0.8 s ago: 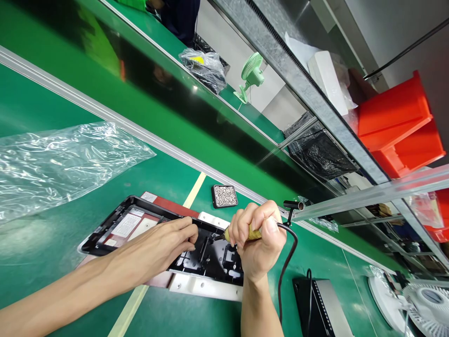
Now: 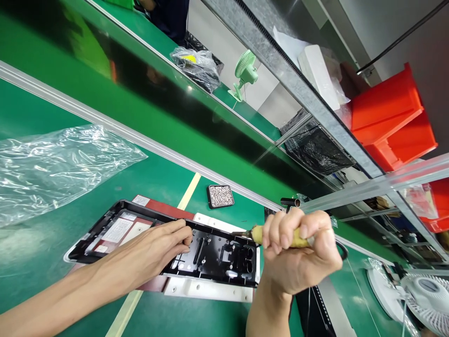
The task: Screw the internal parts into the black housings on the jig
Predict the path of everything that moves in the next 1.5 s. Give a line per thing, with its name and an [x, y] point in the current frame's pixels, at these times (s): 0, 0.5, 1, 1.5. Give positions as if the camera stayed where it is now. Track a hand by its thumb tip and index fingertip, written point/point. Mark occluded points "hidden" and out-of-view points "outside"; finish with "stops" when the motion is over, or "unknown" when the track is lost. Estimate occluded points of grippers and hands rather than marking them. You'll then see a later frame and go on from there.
yellow-handled soldering iron: [270, 236] [355, 233] [315, 207] [312, 210]
right hand: [318, 223]/[303, 242] [396, 242]/[378, 243] [336, 206]/[323, 204] [264, 250]/[258, 244]

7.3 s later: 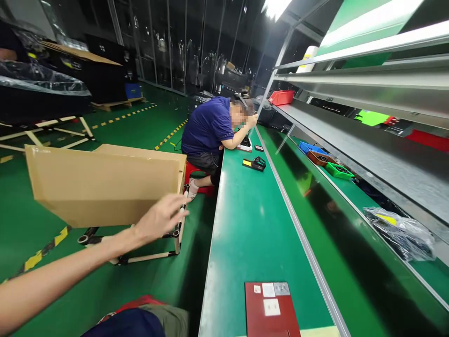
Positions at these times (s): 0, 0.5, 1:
large cardboard box: [109, 185] [111, 181] [82, 191]
left hand: [186, 209]/[189, 201] [138, 185]/[132, 183] unknown

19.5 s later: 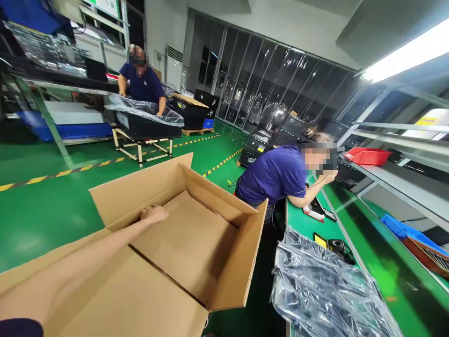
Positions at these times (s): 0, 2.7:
left hand: [173, 212]/[169, 207] outside

